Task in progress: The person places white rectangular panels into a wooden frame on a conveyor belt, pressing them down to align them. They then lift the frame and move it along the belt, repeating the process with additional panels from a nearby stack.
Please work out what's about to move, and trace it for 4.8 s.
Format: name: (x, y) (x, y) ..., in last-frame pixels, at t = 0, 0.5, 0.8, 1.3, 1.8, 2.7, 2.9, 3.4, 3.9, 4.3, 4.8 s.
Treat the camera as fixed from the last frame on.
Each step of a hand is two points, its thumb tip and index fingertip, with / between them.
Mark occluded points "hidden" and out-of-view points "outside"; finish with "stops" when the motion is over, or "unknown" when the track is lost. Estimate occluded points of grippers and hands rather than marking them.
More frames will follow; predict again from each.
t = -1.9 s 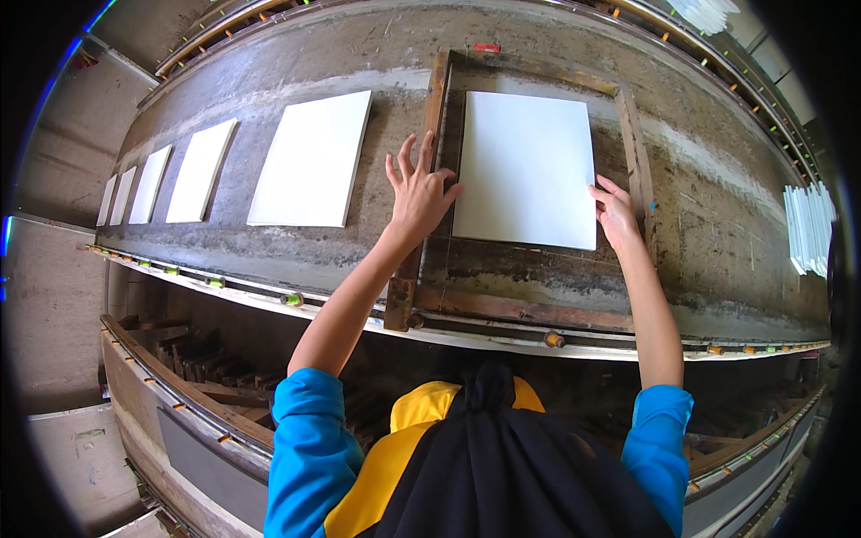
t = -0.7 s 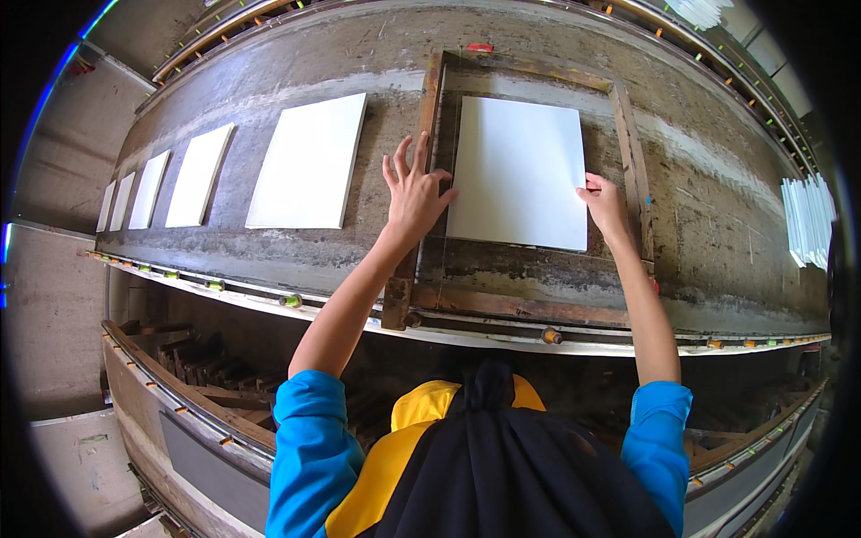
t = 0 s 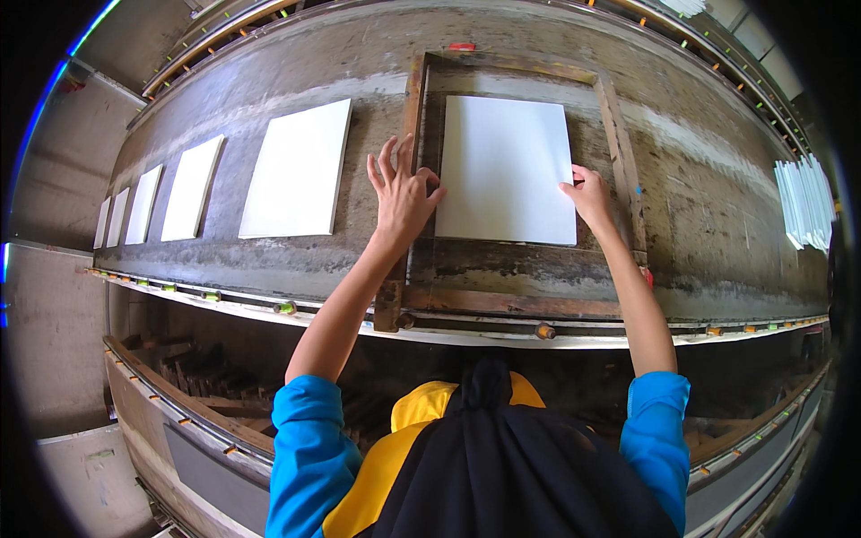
left hand: (442, 193)/(432, 185) (439, 196)/(432, 191) (439, 198)/(433, 193) (438, 200)/(434, 196) (437, 187)/(432, 181) (474, 170)/(440, 132) (471, 170)/(442, 133) (464, 166)/(439, 133) (470, 164)/(439, 126) (475, 160)/(442, 123) (453, 174)/(429, 137)

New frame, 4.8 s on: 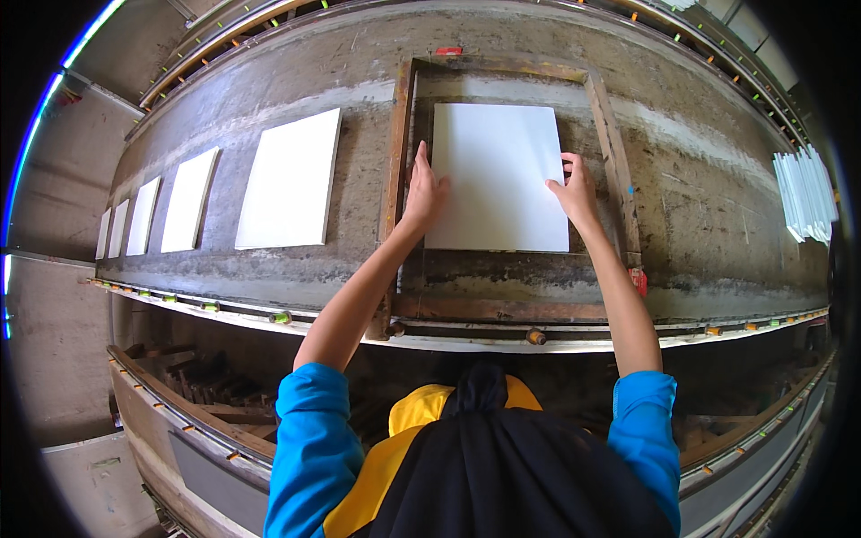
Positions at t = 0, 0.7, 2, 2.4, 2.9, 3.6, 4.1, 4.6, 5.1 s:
white rectangular panel: (498, 176) (497, 175) (507, 163) (536, 128) (542, 57) (506, 167) (500, 173) stops
left hand: (443, 180)/(419, 143) (441, 180)/(418, 143) (450, 165)/(426, 126) (487, 59)/(464, 44) (478, 103)/(468, 91) (441, 158)/(420, 150) (440, 166)/(422, 154) (442, 175)/(425, 157) (436, 186)/(421, 150)
right hand: (548, 182)/(563, 158) (550, 176)/(563, 156) (565, 160)/(571, 150) (615, 122)/(612, 100) (603, 121)/(608, 114) (554, 181)/(564, 164) (549, 182)/(563, 165) (544, 183)/(561, 166) (542, 187)/(564, 171)

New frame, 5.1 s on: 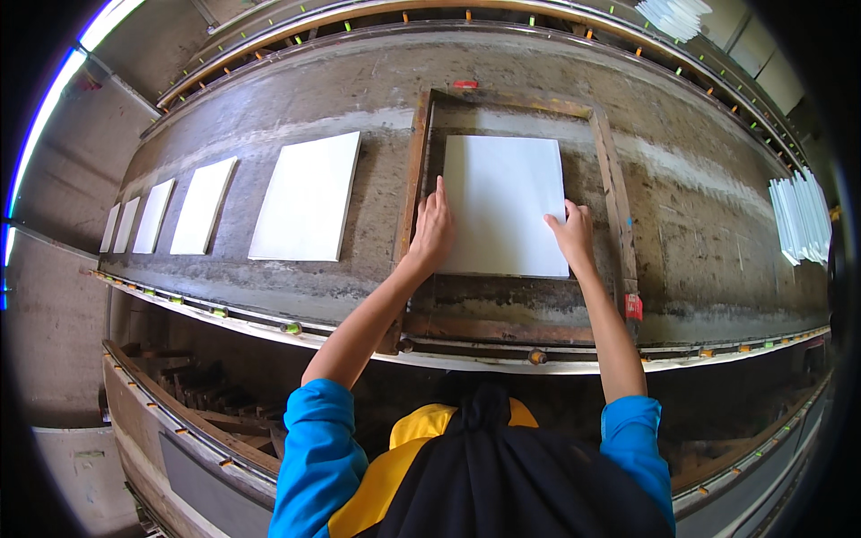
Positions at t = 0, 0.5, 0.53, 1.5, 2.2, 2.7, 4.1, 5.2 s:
left hand: (448, 213)/(436, 177) (448, 213)/(436, 177) (448, 214)/(436, 177) (453, 212)/(438, 171) (454, 221)/(441, 187) (453, 220)/(441, 191) (452, 221)/(437, 196) (502, 227)/(489, 192)
right hand: (547, 217)/(567, 203) (547, 219)/(563, 202) (548, 219)/(564, 203) (550, 215)/(566, 199) (549, 220)/(566, 202) (550, 218)/(566, 201) (546, 216)/(568, 194) (512, 230)/(516, 200)

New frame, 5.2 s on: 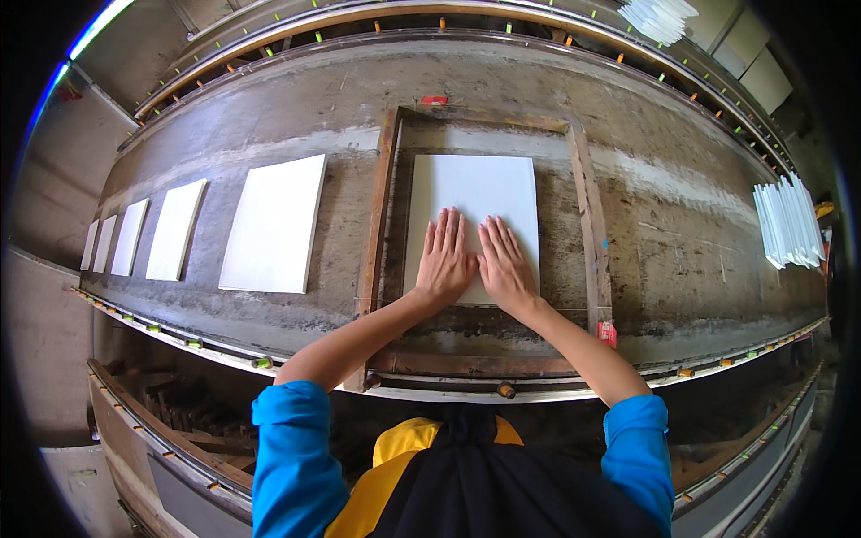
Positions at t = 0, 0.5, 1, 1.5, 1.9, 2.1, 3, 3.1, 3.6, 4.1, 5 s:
left hand: (472, 253)/(459, 216) (475, 205)/(448, 165) (466, 183)/(436, 149) (468, 244)/(446, 196) (475, 275)/(457, 223) (475, 279)/(462, 226) (473, 271)/(448, 204) (471, 220)/(438, 169) (461, 198)/(437, 160) (463, 193)/(460, 160) (456, 303)/(432, 258)
right hand: (482, 256)/(486, 225) (485, 200)/(496, 168) (495, 172)/(520, 150) (493, 232)/(520, 197) (481, 276)/(501, 228) (480, 284)/(497, 234) (491, 271)/(510, 211) (488, 221)/(512, 172) (494, 198)/(513, 166) (484, 185)/(479, 156) (509, 287)/(524, 250)

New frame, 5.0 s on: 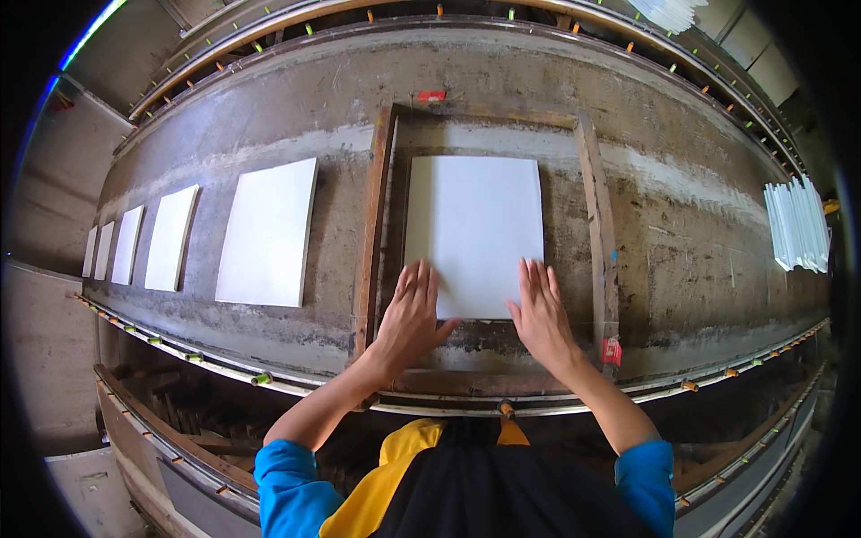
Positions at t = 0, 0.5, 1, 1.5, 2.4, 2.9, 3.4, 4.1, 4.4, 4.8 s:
wooden frame: (484, 243) (484, 243) (484, 243) (488, 238) (699, 217) (672, 235) (663, 257) stops
left hand: (456, 315)/(431, 268) (456, 348)/(438, 306) (432, 287)/(419, 262) (377, 243)/(357, 233) (625, 193)/(594, 161) (607, 236)/(586, 219) (599, 252)/(579, 233) (592, 259)/(572, 242) (592, 262)/(578, 222) (588, 268)/(603, 228)
right hand: (512, 299)/(528, 260) (513, 338)/(525, 308) (553, 293)/(562, 268) (588, 264)/(615, 233) (752, 254)/(767, 231) (717, 261)/(730, 239) (706, 277)/(720, 255) (700, 278)/(716, 255) (702, 271)/(722, 247) (704, 271)/(719, 250)

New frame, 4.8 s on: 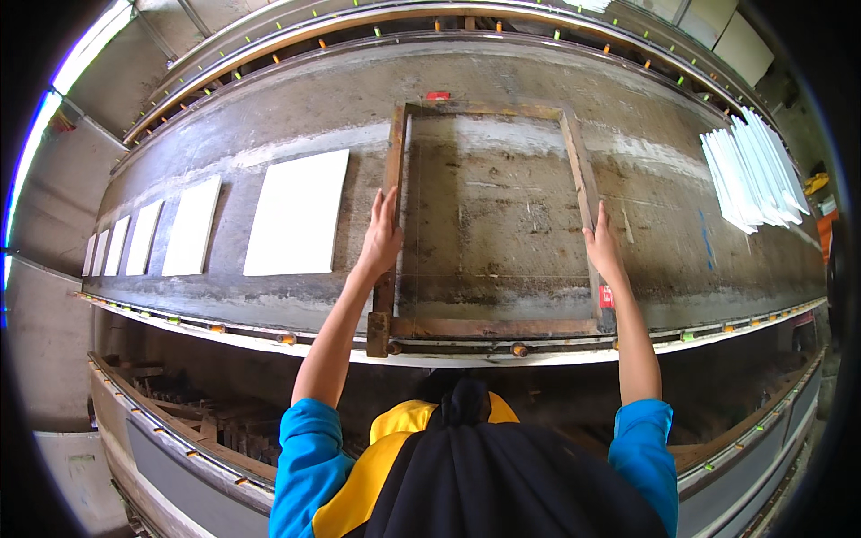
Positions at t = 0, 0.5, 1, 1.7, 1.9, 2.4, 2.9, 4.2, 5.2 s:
white rectangular panel: (779, 159) (779, 159) (779, 159) (779, 159) (779, 159) (776, 161) (788, 166) (533, 217) (522, 182)
left hand: (394, 230)/(393, 189) (507, 217)/(509, 180) (680, 286)/(687, 286) (775, 234)/(779, 230) (788, 220)/(796, 216) (785, 198)/(793, 195) (798, 200)/(805, 197) (506, 325)/(490, 300) (464, 192)/(458, 156)
right hand: (586, 229)/(605, 203) (592, 247)/(608, 217) (711, 354)/(716, 342) (788, 291)/(789, 284) (800, 249)/(803, 243) (801, 201)/(801, 201) (822, 205)/(811, 192) (626, 209)/(602, 180) (567, 174)/(583, 158)

